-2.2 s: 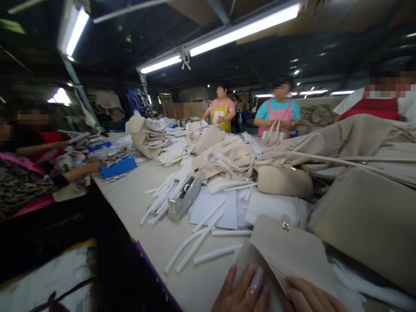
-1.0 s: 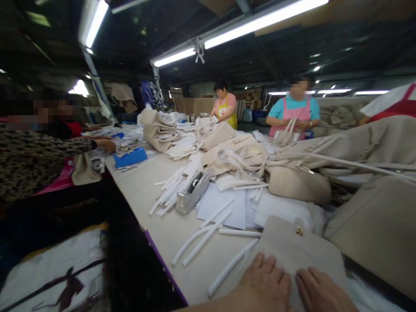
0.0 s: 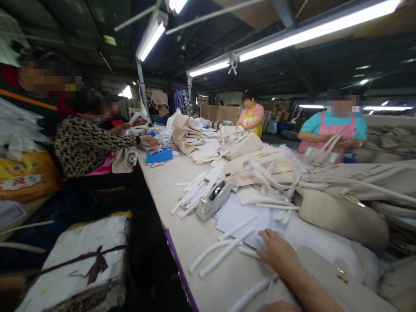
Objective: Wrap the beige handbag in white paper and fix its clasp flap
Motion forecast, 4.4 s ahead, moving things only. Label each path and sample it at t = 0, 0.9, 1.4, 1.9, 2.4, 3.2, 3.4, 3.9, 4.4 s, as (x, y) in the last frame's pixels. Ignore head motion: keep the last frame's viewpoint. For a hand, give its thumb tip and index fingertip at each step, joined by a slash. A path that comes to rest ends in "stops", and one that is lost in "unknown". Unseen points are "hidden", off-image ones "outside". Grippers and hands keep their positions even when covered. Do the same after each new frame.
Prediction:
white wrapping paper sheet: (242, 221) (242, 221) (242, 221) (242, 221) (242, 221) (244, 221) (245, 228) (246, 240) (243, 238)
bunch of white foam tubes: (220, 248) (224, 238) (229, 219) (273, 207) (269, 209) stops
white foam tube: (250, 293) (240, 264) (233, 226) (247, 243) (253, 230) (277, 234) stops
right hand: (263, 245)/(261, 240) (265, 243)/(261, 246) (265, 242)/(262, 244) (269, 244)/(262, 243) (264, 241)/(260, 241) (264, 238)/(265, 243) (269, 233)/(270, 239) (267, 238)/(268, 242) (263, 238)/(266, 242)

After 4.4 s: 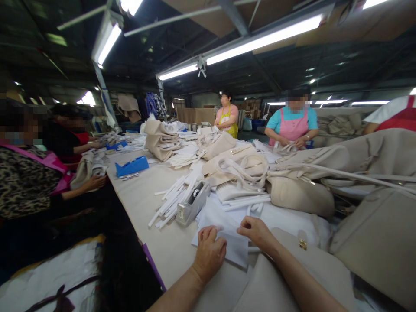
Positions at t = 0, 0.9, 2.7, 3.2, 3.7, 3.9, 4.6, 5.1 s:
beige handbag with gold clasp flap: (299, 277) (299, 277) outside outside outside outside outside outside
white wrapping paper sheet: (224, 234) (250, 179) outside outside outside outside outside outside
left hand: (224, 240)/(227, 240) (222, 243)/(224, 241) outside/(307, 294) outside/(301, 297) outside/(292, 282) outside/(290, 275) outside/(288, 279) (283, 311)/(285, 262)
right hand: (239, 230)/(242, 233) (283, 184)/(287, 185) outside outside outside/(319, 301) outside/(322, 300) (334, 308)/outside outside

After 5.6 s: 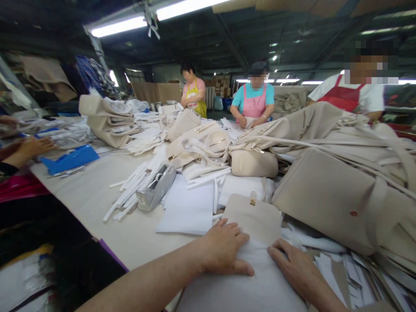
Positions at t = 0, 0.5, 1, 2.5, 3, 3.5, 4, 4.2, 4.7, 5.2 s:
beige handbag with gold clasp flap: (247, 258) (250, 262) (249, 264) (244, 271) (242, 276) (242, 280) stops
white wrapping paper sheet: (244, 277) (251, 279) (251, 280) (240, 292) (237, 299) (237, 300) (239, 302) stops
left hand: (262, 280)/(251, 241) (264, 284)/(249, 237) (263, 289)/(249, 240) (255, 306)/(247, 244) (255, 309)/(247, 246) outside/(246, 246) outside/(247, 246) outside/(246, 246) stops
right hand: (271, 245)/(272, 256) (280, 248)/(275, 250) (272, 232)/(267, 228) (252, 276)/(243, 265) (250, 278)/(242, 267) (254, 281)/(251, 292) (252, 284)/(245, 291) (252, 287)/(250, 300) (253, 284)/(248, 294) (246, 285)/(239, 288)

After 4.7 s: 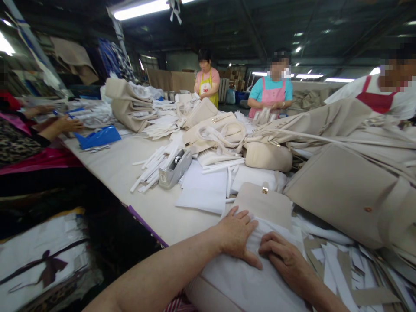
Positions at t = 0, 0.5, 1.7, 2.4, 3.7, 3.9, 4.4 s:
beige handbag with gold clasp flap: (255, 248) (255, 249) (254, 245) hidden (266, 236) (265, 236) (260, 248)
white wrapping paper sheet: (252, 263) (251, 265) (250, 260) hidden (266, 247) (265, 248) (259, 262)
white foam tube: (229, 183) (229, 183) (229, 183) (229, 179) (255, 216) stops
right hand: (265, 252)/(260, 258) (259, 252)/(251, 254) (266, 253)/(261, 263) (226, 181)/(231, 180) (268, 188)/(272, 186) (267, 187)/(272, 187) (263, 189)/(265, 195)

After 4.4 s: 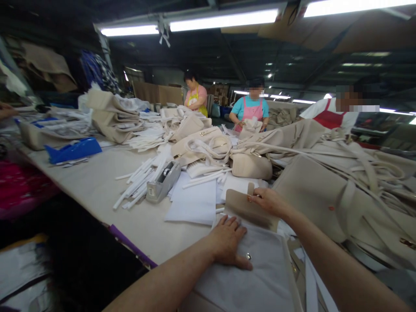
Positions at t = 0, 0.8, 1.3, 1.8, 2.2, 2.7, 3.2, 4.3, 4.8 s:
beige handbag with gold clasp flap: (250, 253) (250, 229) (252, 228) (250, 230) (250, 231) (251, 239) (250, 249) (250, 283) (244, 293)
white wrapping paper sheet: (250, 267) (254, 239) (253, 238) (251, 239) (250, 241) (252, 248) (250, 263) (251, 306) (241, 311)
white foam tube: (244, 225) (244, 217) (244, 215) (243, 215) (243, 216) (242, 217) (240, 221) hidden hidden
left hand: (255, 271)/(247, 230) (251, 253)/(247, 227) (252, 249)/(247, 227) (253, 255)/(247, 226) (255, 259)/(248, 226) (255, 264)/(247, 227) (256, 269)/(247, 229) (250, 302)/(243, 263) outside
right hand: (250, 197)/(252, 202) (264, 213)/(262, 221) (262, 218)/(263, 227) (261, 219)/(260, 225) (259, 221)/(258, 229) (256, 196)/(257, 196) (252, 196)/(256, 190) (255, 255)/(253, 249) (254, 255)/(254, 250)

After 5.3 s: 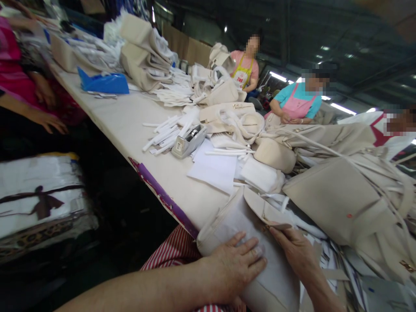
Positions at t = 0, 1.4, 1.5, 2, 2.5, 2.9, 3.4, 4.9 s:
beige handbag with gold clasp flap: (252, 246) (251, 244) (250, 246) (249, 245) (249, 243) (250, 245) (255, 249) (261, 250)
white wrapping paper sheet: (250, 258) (245, 256) (243, 259) (241, 258) (242, 254) (244, 254) (252, 263) (257, 268)
left hand: (253, 300)/(268, 261) (242, 306)/(263, 259) (243, 308)/(263, 260) (246, 309)/(260, 259) (246, 306)/(260, 256) (263, 284)/(255, 259) (259, 248)/(259, 247) (257, 250)/(264, 242)
right hand: (272, 229)/(268, 225) (261, 240)/(258, 229) (263, 235)/(261, 231) (260, 240)/(257, 230) (263, 243)/(256, 228) (264, 233)/(262, 227) (273, 230)/(267, 228) (277, 231)/(271, 228)

